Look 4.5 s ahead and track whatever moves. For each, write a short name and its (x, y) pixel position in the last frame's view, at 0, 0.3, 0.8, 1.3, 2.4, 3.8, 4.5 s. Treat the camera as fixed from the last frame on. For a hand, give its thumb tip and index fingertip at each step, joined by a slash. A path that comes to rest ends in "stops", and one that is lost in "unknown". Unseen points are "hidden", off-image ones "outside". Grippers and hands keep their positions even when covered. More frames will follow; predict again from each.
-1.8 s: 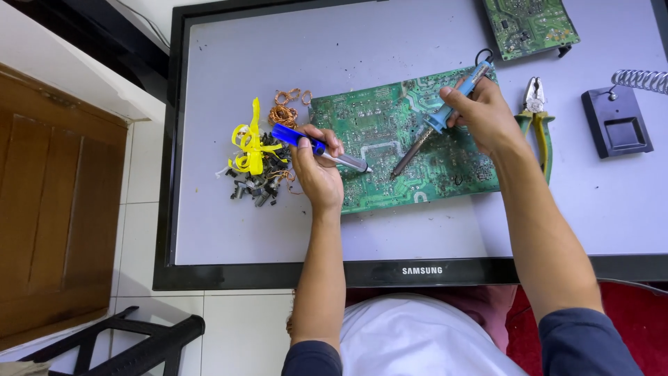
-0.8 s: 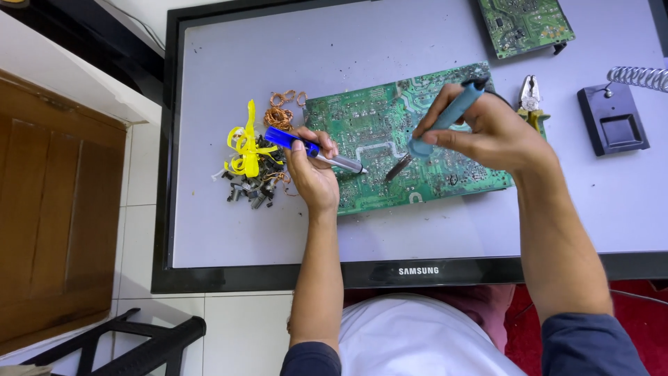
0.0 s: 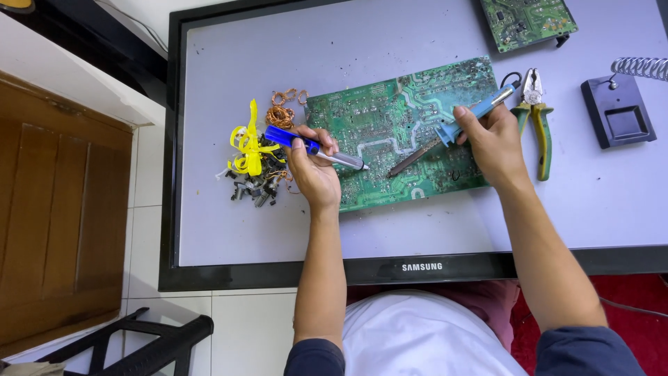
light blue soldering iron: (453, 129) (457, 139) (456, 139) (466, 146) (470, 158) stops
right hand: (459, 109)/(463, 121) (468, 136)/(465, 127) (463, 124)/(461, 129) (479, 135)/(480, 131) (484, 151)/(485, 145) (483, 155)/(485, 150) (487, 157)/(485, 151)

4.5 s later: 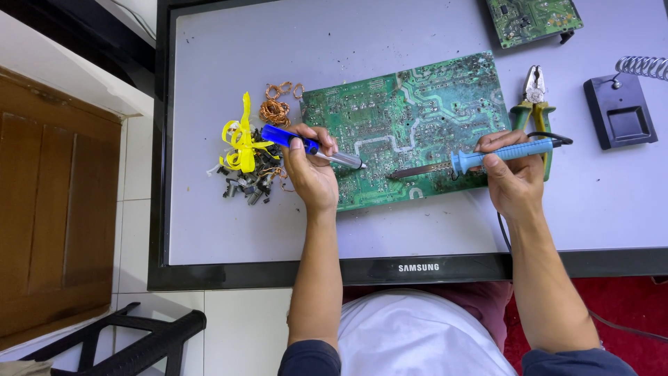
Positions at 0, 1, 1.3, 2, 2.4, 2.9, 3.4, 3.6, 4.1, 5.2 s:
light blue soldering iron: (470, 160) (470, 161) (470, 161) (472, 161) (471, 160) (469, 157) (472, 157) (472, 154) (473, 156) (461, 143)
right hand: (489, 156)/(486, 149) (489, 157)/(488, 151) (490, 157)/(488, 151) (487, 158)/(488, 151) (486, 157)/(489, 150) (484, 155)/(489, 149) (491, 151)/(491, 144) (490, 147)/(491, 143) (491, 150)/(493, 145) (474, 128)/(476, 127)

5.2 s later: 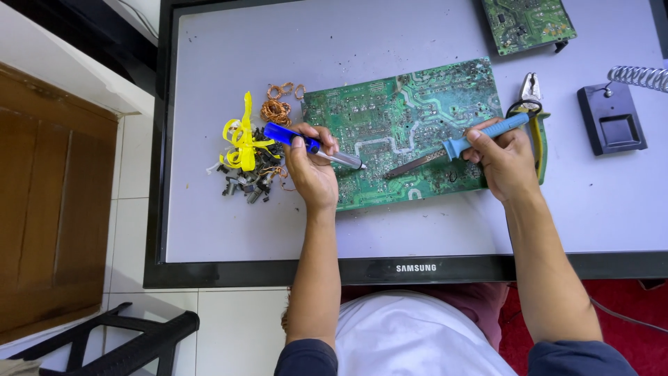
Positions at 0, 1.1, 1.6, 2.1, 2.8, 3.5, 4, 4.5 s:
light blue soldering iron: (458, 146) (421, 106) (424, 103) (416, 101) (416, 105) (436, 114) (455, 127) (461, 125)
left hand: (298, 137)/(311, 135) (301, 140)/(312, 139) (301, 141)/(312, 138) (300, 141)/(312, 139) (302, 141)/(315, 138) stops
right hand: (471, 132)/(473, 131) (422, 84)/(433, 90) (425, 75)/(431, 85) (416, 78)/(429, 83) (415, 82)/(422, 98) (439, 86)/(447, 95) (467, 102)/(469, 107) (477, 101)/(478, 107)

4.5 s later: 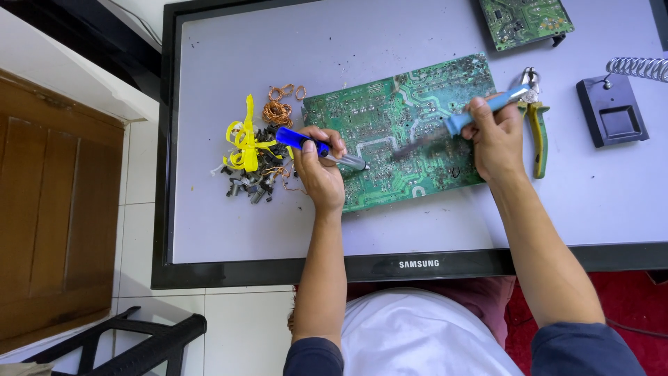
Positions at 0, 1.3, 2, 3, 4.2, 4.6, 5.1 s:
light blue soldering iron: (460, 121) (470, 132) (468, 142) (467, 147) (461, 144) (438, 127) (436, 131)
right hand: (476, 97)/(477, 103) (489, 111)/(491, 116) (485, 123)/(485, 128) (479, 131)/(483, 132) (469, 130)/(478, 128) (426, 116)/(444, 112) (423, 124)/(434, 118)

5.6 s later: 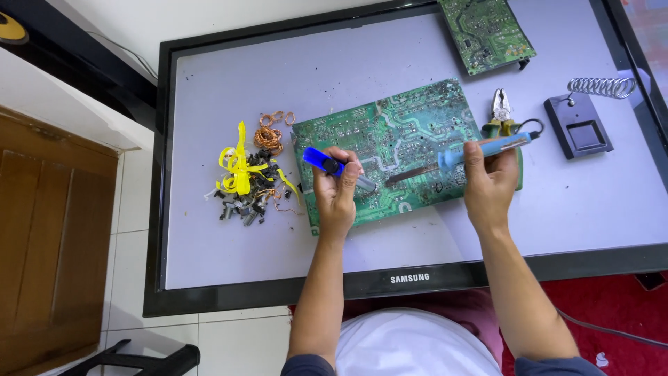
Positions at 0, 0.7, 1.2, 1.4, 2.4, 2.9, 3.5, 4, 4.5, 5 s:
light blue soldering iron: (457, 158) (462, 165) (451, 167) (451, 165) (444, 165) (447, 163) (442, 160) (420, 161) (416, 145) (464, 157)
blue and silver desoldering pump: (340, 171) (333, 166) (331, 174) (333, 170) (307, 169) (315, 169) (317, 168) (315, 167) (314, 170) (335, 169)
left hand: (353, 164)/(346, 159) (349, 161)/(348, 157) (316, 169)/(349, 186) (328, 164)/(354, 183) (292, 162)/(311, 164) (303, 159)/(319, 163) (307, 160)/(325, 163) (303, 158)/(321, 162) (299, 162)/(315, 164) (351, 167)/(342, 161)
right hand: (471, 142)/(475, 150) (481, 147)/(479, 153) (471, 150)/(469, 155) (469, 149)/(468, 155) (460, 150)/(460, 154) (463, 147)/(464, 151) (451, 146)/(459, 149) (411, 155)/(425, 153) (410, 136)/(422, 133) (477, 140)/(480, 145)

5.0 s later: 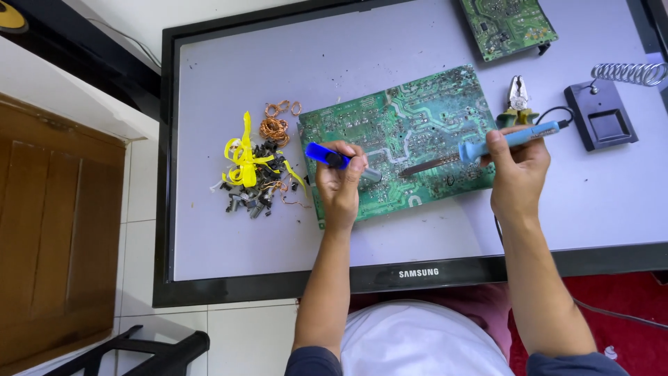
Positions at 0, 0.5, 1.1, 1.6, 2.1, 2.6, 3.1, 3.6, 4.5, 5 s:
light blue soldering iron: (478, 149) (472, 154) (463, 152) (444, 139) (400, 134) (410, 149) (441, 142) (459, 152) (478, 153) (464, 143)
blue and silver desoldering pump: (343, 163) (350, 162) (329, 168) (331, 166) (329, 164) (335, 156) (335, 158) (349, 160) (356, 160) (349, 152)
left hand: (359, 160)/(350, 154) (366, 154)/(363, 154) (310, 171)/(346, 176) (321, 161)/(351, 182) (322, 161)/(347, 179) (331, 152)/(348, 152) (328, 151)/(345, 144) (339, 153)/(356, 143) (356, 157)/(365, 143) (362, 144)/(360, 133)
right hand: (493, 132)/(496, 137) (487, 133)/(491, 139) (479, 134)/(481, 138) (440, 126)/(453, 127) (384, 139)/(386, 129) (391, 161)/(393, 157) (431, 136)/(435, 131) (465, 146)/(462, 133) (490, 142)/(487, 139) (478, 129)/(477, 127)

